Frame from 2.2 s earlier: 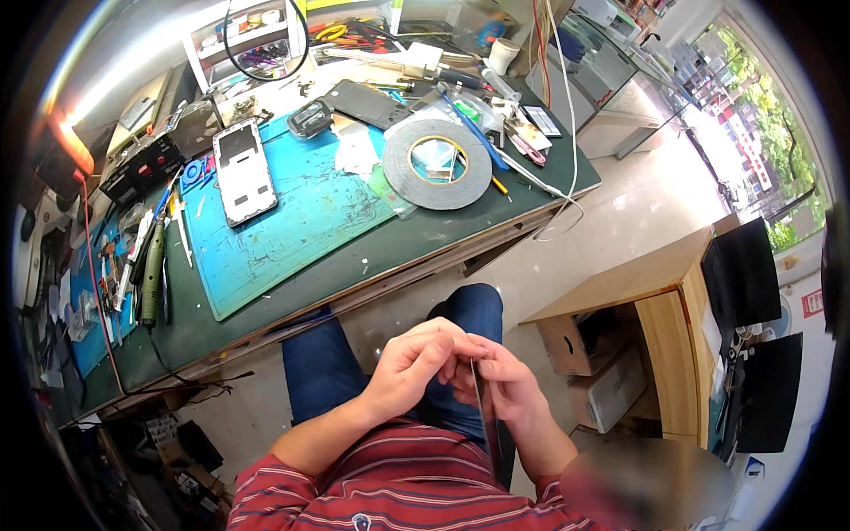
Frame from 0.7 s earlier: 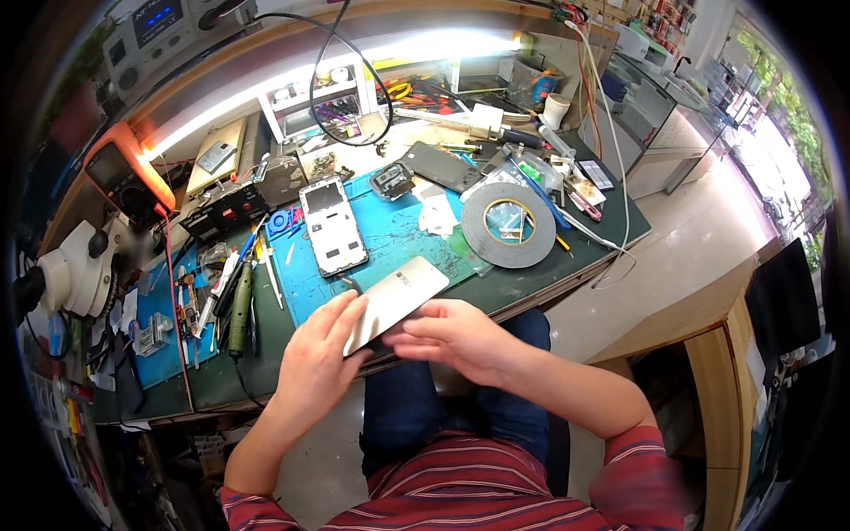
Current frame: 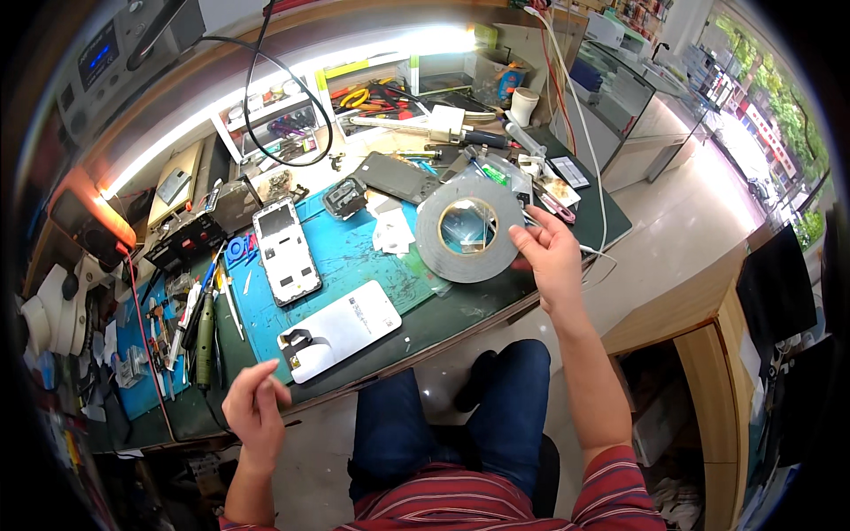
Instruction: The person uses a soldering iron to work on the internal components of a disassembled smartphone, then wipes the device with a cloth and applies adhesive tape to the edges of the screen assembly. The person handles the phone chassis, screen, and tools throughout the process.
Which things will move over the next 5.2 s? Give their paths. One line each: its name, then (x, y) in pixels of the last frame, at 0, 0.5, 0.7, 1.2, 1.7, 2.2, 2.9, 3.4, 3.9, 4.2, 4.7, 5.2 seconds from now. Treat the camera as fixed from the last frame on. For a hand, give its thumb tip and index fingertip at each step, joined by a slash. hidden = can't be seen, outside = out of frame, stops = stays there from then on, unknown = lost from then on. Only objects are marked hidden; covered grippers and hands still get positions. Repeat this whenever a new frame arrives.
gray roll of thin adhesive tape: (469, 228) (485, 377) (475, 398) (455, 412) (451, 405) (451, 409) (447, 402) (456, 413) (454, 399) (456, 416) (452, 454) (408, 429)
left hand: (288, 385)/(276, 361) (433, 392)/(427, 356) (441, 403)/(442, 389) (417, 414)/(419, 394) (406, 414)/(407, 399) (418, 411)/(421, 401) (410, 414)/(406, 403) (421, 416)/(425, 402) (408, 409)/(408, 384) (437, 419)/(442, 402) (437, 462)/(442, 454) (400, 437)/(395, 425)
right hand: (510, 228)/(517, 215) (538, 363)/(537, 356) (504, 393)/(504, 376) (471, 414)/(469, 400) (472, 414)/(470, 398) (468, 414)/(463, 396) (473, 408)/(467, 390) (462, 419)/(455, 403) (464, 407)/(456, 391) (457, 417)/(450, 402) (464, 449)/(441, 408) (435, 429)/(426, 418)

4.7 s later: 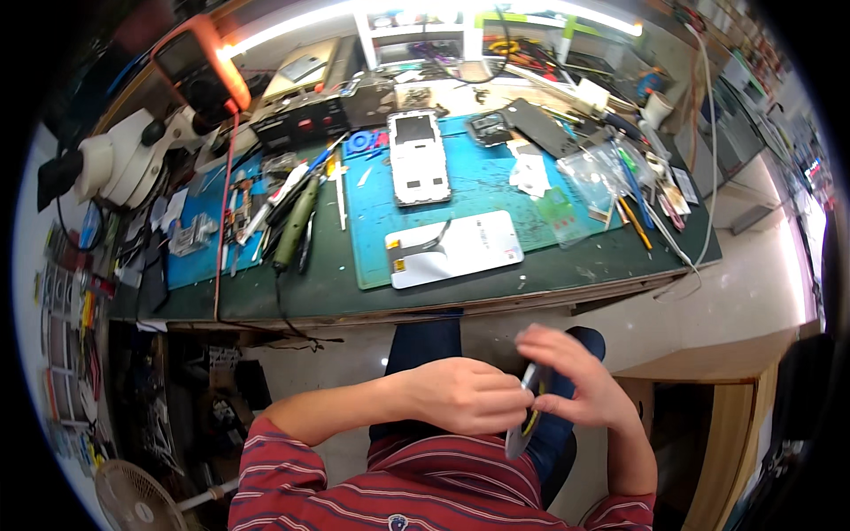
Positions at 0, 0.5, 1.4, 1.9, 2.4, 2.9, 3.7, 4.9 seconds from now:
phone screen assembly with flex cable: (454, 248) (454, 248) (454, 248) (454, 248) (458, 250) (450, 220) (425, 229) (420, 223)
gray roll of thin adhesive tape: (526, 409) (494, 370) (468, 370) (460, 368) (485, 351) (493, 287) (429, 247) (432, 244)
left hand: (502, 414)/(511, 407) (474, 377)/(478, 362) (460, 371)/(457, 362) (449, 370)/(443, 359) (405, 294)/(406, 256) (387, 244)/(389, 227) (393, 239)/(390, 223) (387, 240)/(386, 207)
right hand: (532, 409)/(528, 359) (512, 379)/(512, 364) (487, 374)/(485, 361) (471, 374)/(472, 362) (496, 355)/(498, 345) (501, 285)/(504, 269) (418, 221)/(417, 211) (413, 217)/(419, 208)

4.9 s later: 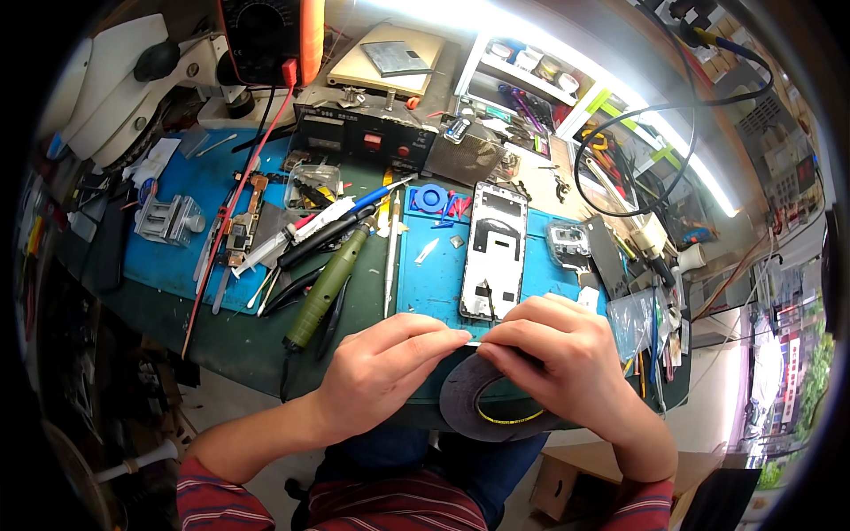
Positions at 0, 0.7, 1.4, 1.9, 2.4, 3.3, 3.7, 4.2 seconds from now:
gray roll of thin adhesive tape: (505, 394) (508, 395) (511, 393) (500, 390) (501, 390) (503, 391) (505, 391) (557, 376)
left hand: (442, 355)/(465, 330) (442, 352)/(462, 326) (438, 347)/(458, 321) (439, 345)/(461, 314) (442, 348)/(460, 324) (442, 349)/(463, 323) (439, 351)/(463, 331) (436, 346)/(458, 331)

